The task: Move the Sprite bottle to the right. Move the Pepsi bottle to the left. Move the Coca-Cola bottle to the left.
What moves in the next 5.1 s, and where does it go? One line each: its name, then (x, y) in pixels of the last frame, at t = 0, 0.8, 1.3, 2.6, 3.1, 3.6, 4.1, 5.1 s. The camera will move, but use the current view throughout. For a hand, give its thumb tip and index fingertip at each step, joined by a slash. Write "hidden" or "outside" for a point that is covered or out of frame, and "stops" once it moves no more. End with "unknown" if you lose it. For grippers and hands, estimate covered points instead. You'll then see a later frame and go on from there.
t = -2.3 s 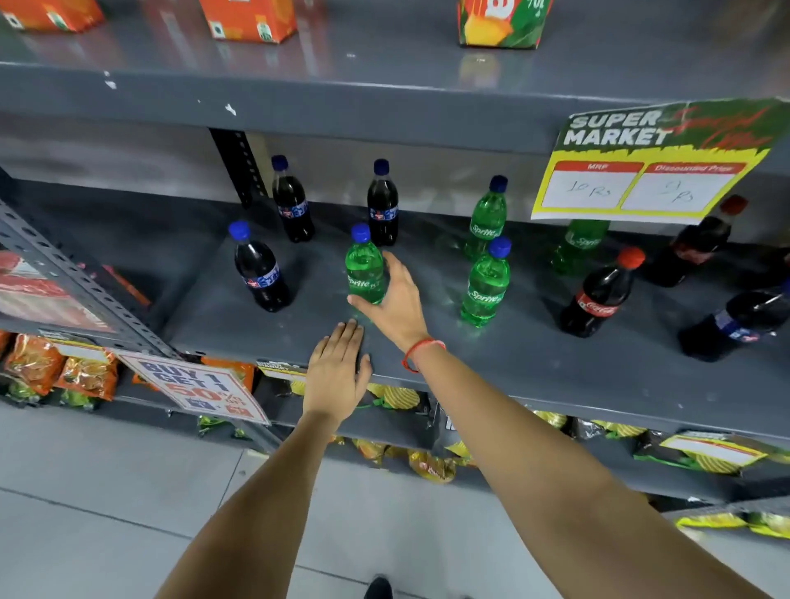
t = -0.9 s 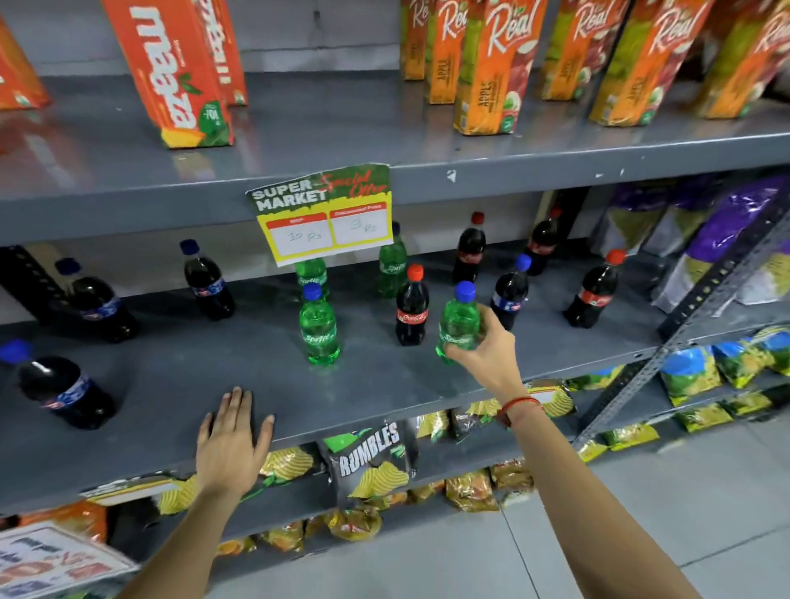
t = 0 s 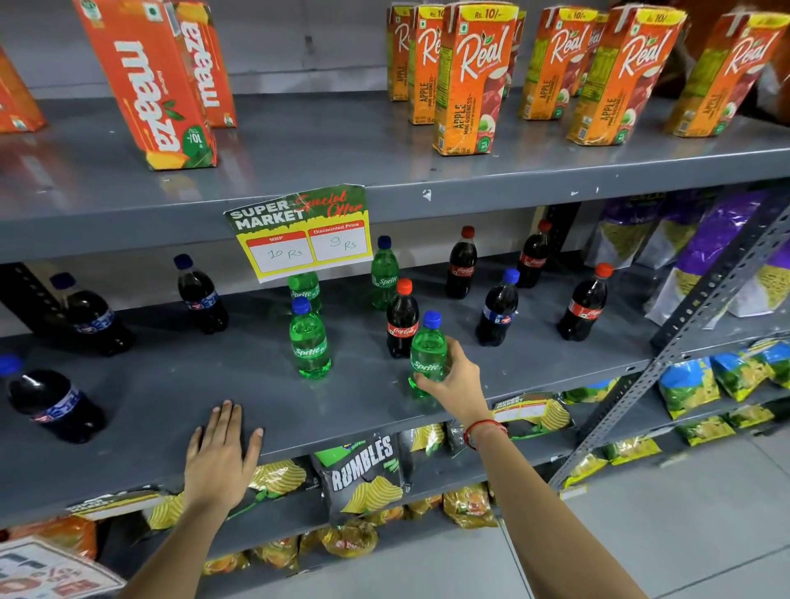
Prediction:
Pepsi bottle with blue cap: (499, 309) (499, 309) (496, 308) (222, 354) (190, 362) (194, 363) (188, 365) (188, 365)
left hand: (262, 423)/(235, 425) (259, 431)/(235, 419) (256, 432)/(234, 419) (194, 440)/(194, 426) (188, 444)/(188, 431) (188, 444)/(188, 430) (218, 440)/(222, 428) (303, 423)/(294, 417)
right hand: (413, 377)/(430, 344) (491, 322)/(508, 310) (479, 309)/(506, 300) (196, 373)/(227, 349) (159, 381)/(199, 352) (176, 399)/(202, 366) (236, 359)/(251, 345) (398, 326)/(400, 298)

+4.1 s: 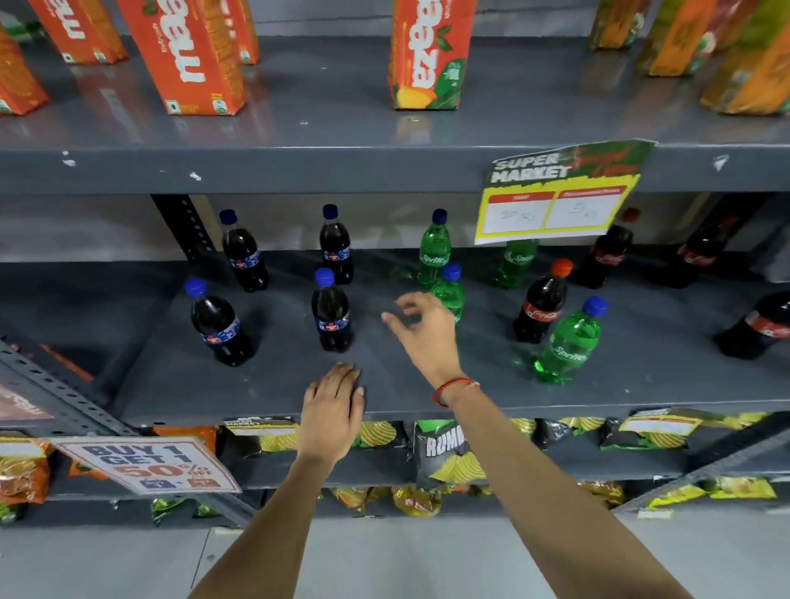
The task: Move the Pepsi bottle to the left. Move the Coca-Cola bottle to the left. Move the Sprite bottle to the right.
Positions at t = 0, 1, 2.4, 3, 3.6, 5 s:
green Sprite bottle: (570, 342) (570, 342) (570, 342) (573, 338) (551, 305) (555, 303)
Coca-Cola bottle with red cap: (543, 303) (548, 303) (667, 307) stops
left hand: (358, 389)/(356, 377) (440, 390)/(420, 381) stops
right hand: (386, 315)/(399, 304) (547, 310)/(548, 280) (674, 334)/(693, 324) (548, 363)/(564, 341) (528, 334)/(546, 307) (627, 329)/(664, 332)

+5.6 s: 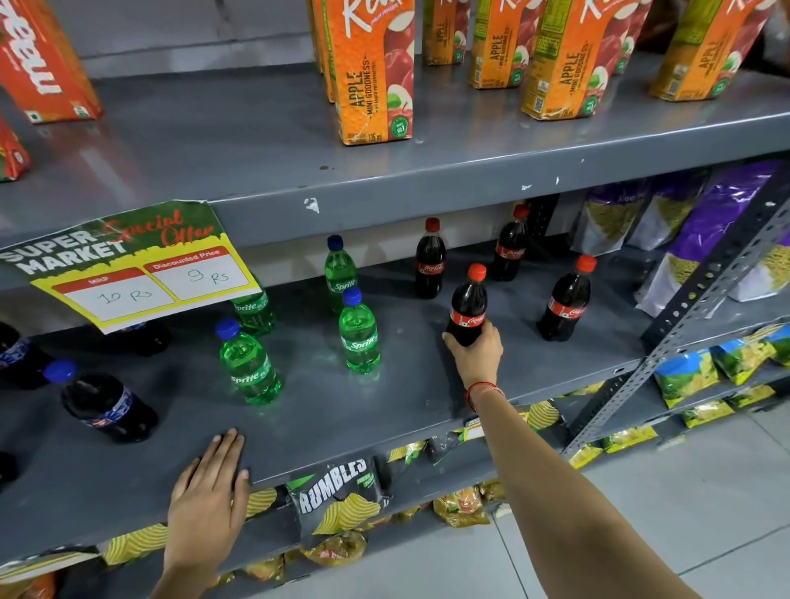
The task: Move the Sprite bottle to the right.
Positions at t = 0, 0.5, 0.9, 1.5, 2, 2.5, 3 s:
left hand: (243, 467)/(236, 448) (244, 465)/(236, 449) (241, 469)/(235, 451) (248, 461)/(239, 432) (247, 464)/(238, 442) (250, 460)/(239, 441) (224, 477)/(216, 462)
right hand: (446, 335)/(469, 325) (446, 340)/(472, 325) (535, 327)/(565, 330) (540, 319)/(562, 313) (541, 321)/(561, 313) (545, 327)/(571, 327) (263, 420)/(271, 409)

